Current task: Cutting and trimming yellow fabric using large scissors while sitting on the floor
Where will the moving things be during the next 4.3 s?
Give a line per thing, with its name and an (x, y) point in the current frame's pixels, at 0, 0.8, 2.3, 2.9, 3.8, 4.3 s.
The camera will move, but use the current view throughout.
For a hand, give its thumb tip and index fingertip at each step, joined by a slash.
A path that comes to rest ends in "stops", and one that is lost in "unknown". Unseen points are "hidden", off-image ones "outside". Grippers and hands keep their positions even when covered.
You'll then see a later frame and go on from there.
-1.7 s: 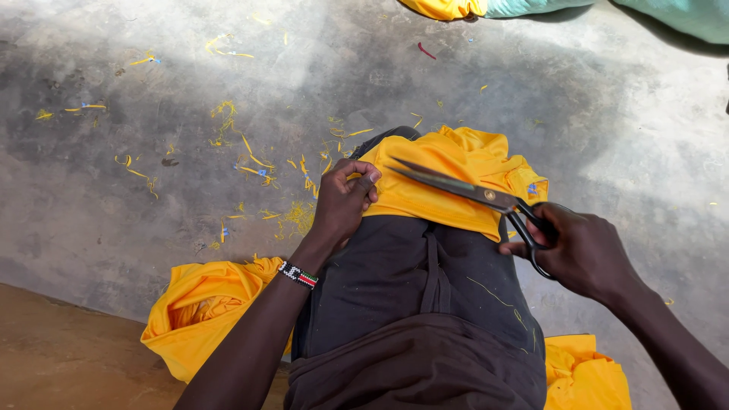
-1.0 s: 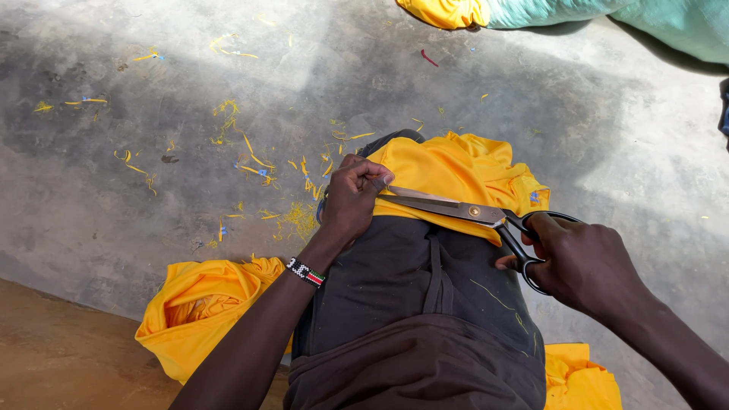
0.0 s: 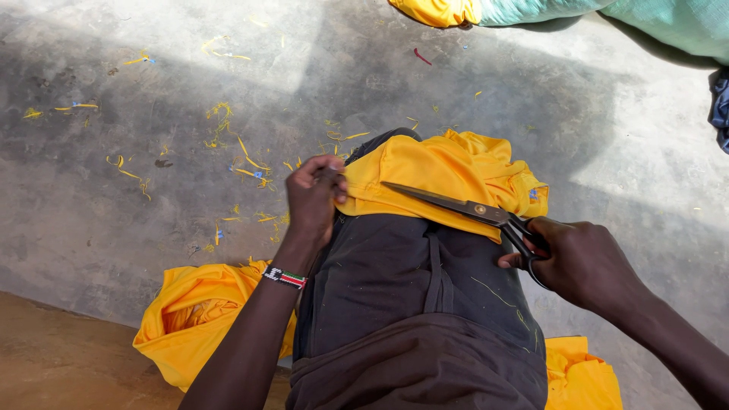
large black-handled scissors: (480, 211) (466, 202) (473, 198) (475, 206) (471, 184) (556, 138)
left hand: (338, 169)/(340, 163) (361, 192)/(362, 191) (382, 186)/(381, 183) (358, 189)/(361, 187) (348, 196)/(336, 159) (372, 180)/(379, 153)
right hand: (511, 265)/(535, 257) (502, 248)/(532, 228) (484, 253)/(526, 251) (510, 252)/(537, 237) (490, 243)/(507, 225) (539, 215)/(554, 207)

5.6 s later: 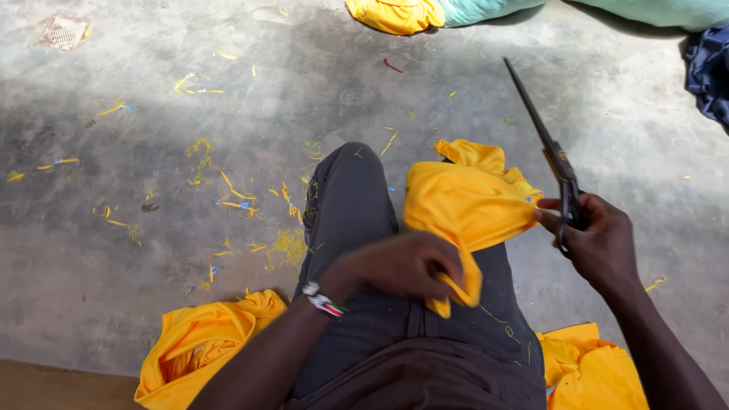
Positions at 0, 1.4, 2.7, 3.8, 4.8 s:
large black-handled scissors: (557, 157) (728, 157) (446, 191) (411, 207) (409, 195)
yellow garment with blue labels: (469, 205) (486, 183) (418, 190) (412, 189) (415, 184)
left hand: (445, 299)/(453, 290) (302, 125)/(308, 125) (349, 222)/(332, 214) (332, 217)/(330, 213) (328, 219)/(334, 211)
right hand: (538, 217)/(546, 210) (659, 237)/(710, 219) (473, 239)/(483, 231) (480, 234)/(471, 204) (467, 228)/(468, 211)

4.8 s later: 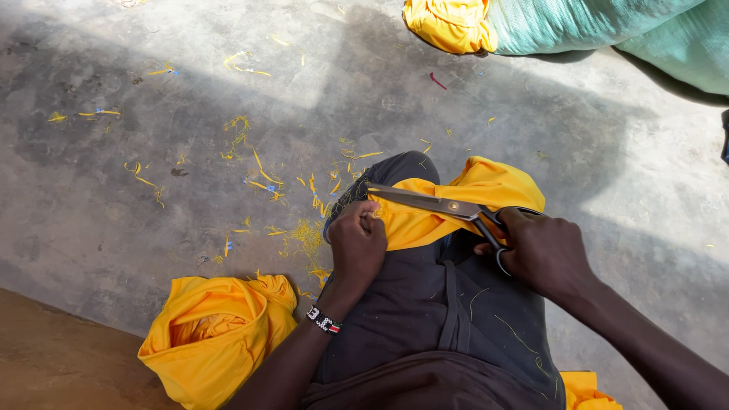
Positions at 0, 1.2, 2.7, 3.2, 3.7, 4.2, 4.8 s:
large black-handled scissors: (453, 207) (466, 222) (482, 208) (468, 211) (457, 208) (449, 210) (449, 192)
left hand: (372, 214)/(379, 208) (370, 215)/(373, 217) (373, 212)/(373, 206) (366, 207)/(370, 210) (362, 211)/(366, 212) (352, 208)/(359, 208) (355, 210)/(337, 206)
right hand: (506, 250)/(510, 234) (514, 258)/(536, 244) (535, 250)/(549, 236) (531, 249)/(528, 218) (524, 236)/(522, 215) (515, 246)/(508, 217) (469, 243)/(500, 235)

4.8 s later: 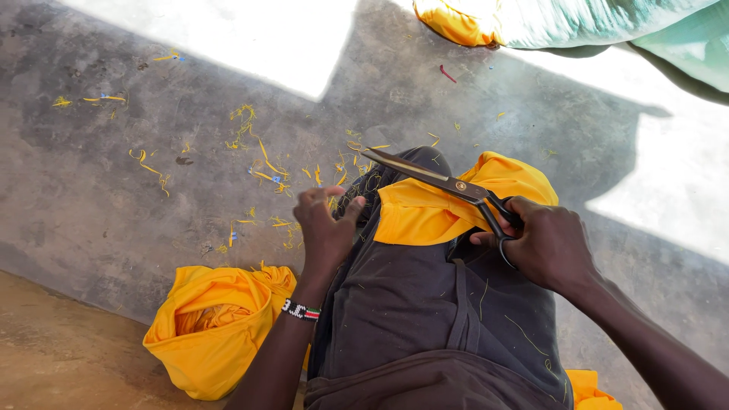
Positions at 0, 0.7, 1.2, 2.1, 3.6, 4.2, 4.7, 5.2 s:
large black-handled scissors: (460, 187) (420, 150) (456, 129) (424, 148) (423, 150) (471, 193) (508, 221) (500, 217)
yellow garment with blue labels: (473, 203) (507, 195) (494, 198) (488, 196) (489, 195) (473, 202) (474, 196) (474, 193)
left hand: (363, 202)/(344, 197) (423, 230)/(426, 200) (398, 204)/(410, 173) (413, 201)/(414, 203) (392, 201)/(402, 209) (388, 204)/(395, 207) (383, 203)/(385, 205) (381, 203)/(383, 203)
right hand: (479, 240)/(511, 233) (429, 218)/(438, 215) (453, 195)/(465, 197) (426, 204)/(437, 206) (427, 209)/(436, 207) (492, 251)/(525, 238) (538, 284)/(589, 274) (538, 273)/(578, 263)

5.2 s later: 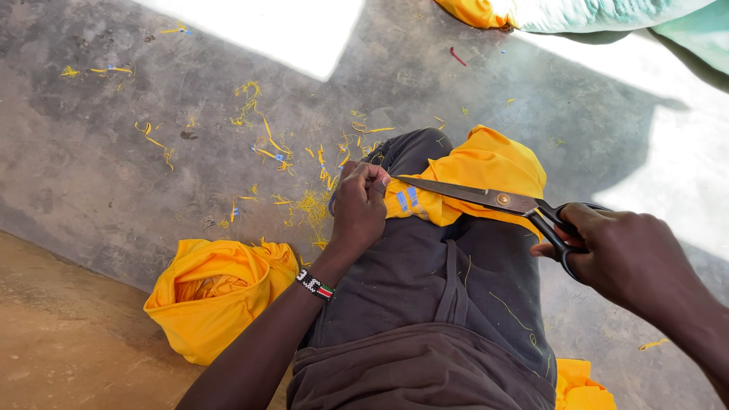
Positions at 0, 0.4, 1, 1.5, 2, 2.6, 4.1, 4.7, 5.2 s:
large black-handled scissors: (502, 200) (494, 202) (488, 209) (459, 156) (426, 116) (482, 130) (502, 211) (486, 207) (504, 227)
yellow garment with blue labels: (476, 175) (474, 172) (478, 176) (461, 186) (488, 180) (454, 178) (478, 185) (488, 179) (491, 185)
left hand: (381, 183)/(383, 183) (380, 180)/(381, 180) (384, 185)/(383, 183) (370, 174)/(371, 175) (345, 169)/(345, 180) (391, 183)/(392, 181) (428, 186)/(413, 144) (442, 195)/(420, 142) (434, 191)/(429, 146)
right hand: (537, 258)/(579, 250) (529, 262)/(582, 248) (517, 279)/(586, 268) (472, 217)/(510, 212) (417, 193)/(439, 186) (501, 188)/(516, 171) (505, 281)/(541, 278) (481, 283)/(526, 277) (499, 301)/(538, 298)

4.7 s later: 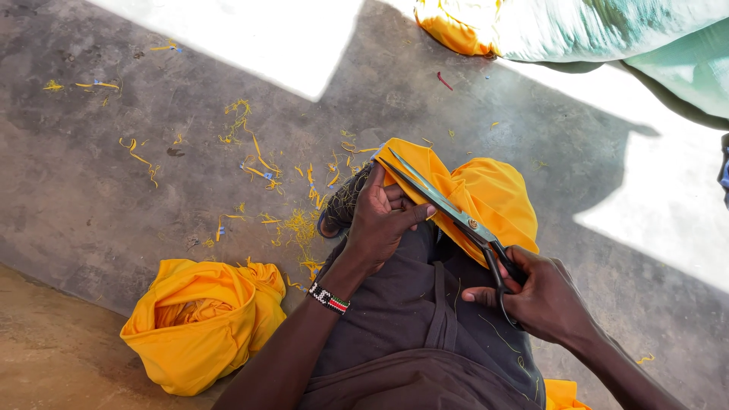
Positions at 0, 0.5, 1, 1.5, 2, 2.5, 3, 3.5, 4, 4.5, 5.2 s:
large black-handled scissors: (472, 225) (488, 245) (484, 244) (483, 237) (483, 241) (483, 245) (482, 240) (480, 243) (482, 245) (486, 244) (491, 252)
left hand: (430, 213)/(408, 163) (422, 210)/(416, 166) (429, 214)/(418, 167) (441, 224)/(430, 170) (431, 216)/(423, 172) (421, 208)/(420, 185) (431, 218)/(430, 181) (430, 224)/(430, 183) (440, 231)/(429, 197) (431, 216)/(431, 192) (434, 226)/(429, 189)
right hand: (468, 299)/(510, 294) (485, 318)/(522, 314) (482, 316)/(512, 311) (475, 310)/(509, 307) (477, 315)/(514, 308) (480, 318)/(519, 315) (477, 312)/(512, 309) (470, 318)/(513, 307) (473, 320)/(511, 311) (483, 316)/(518, 315) (487, 330)/(529, 324)

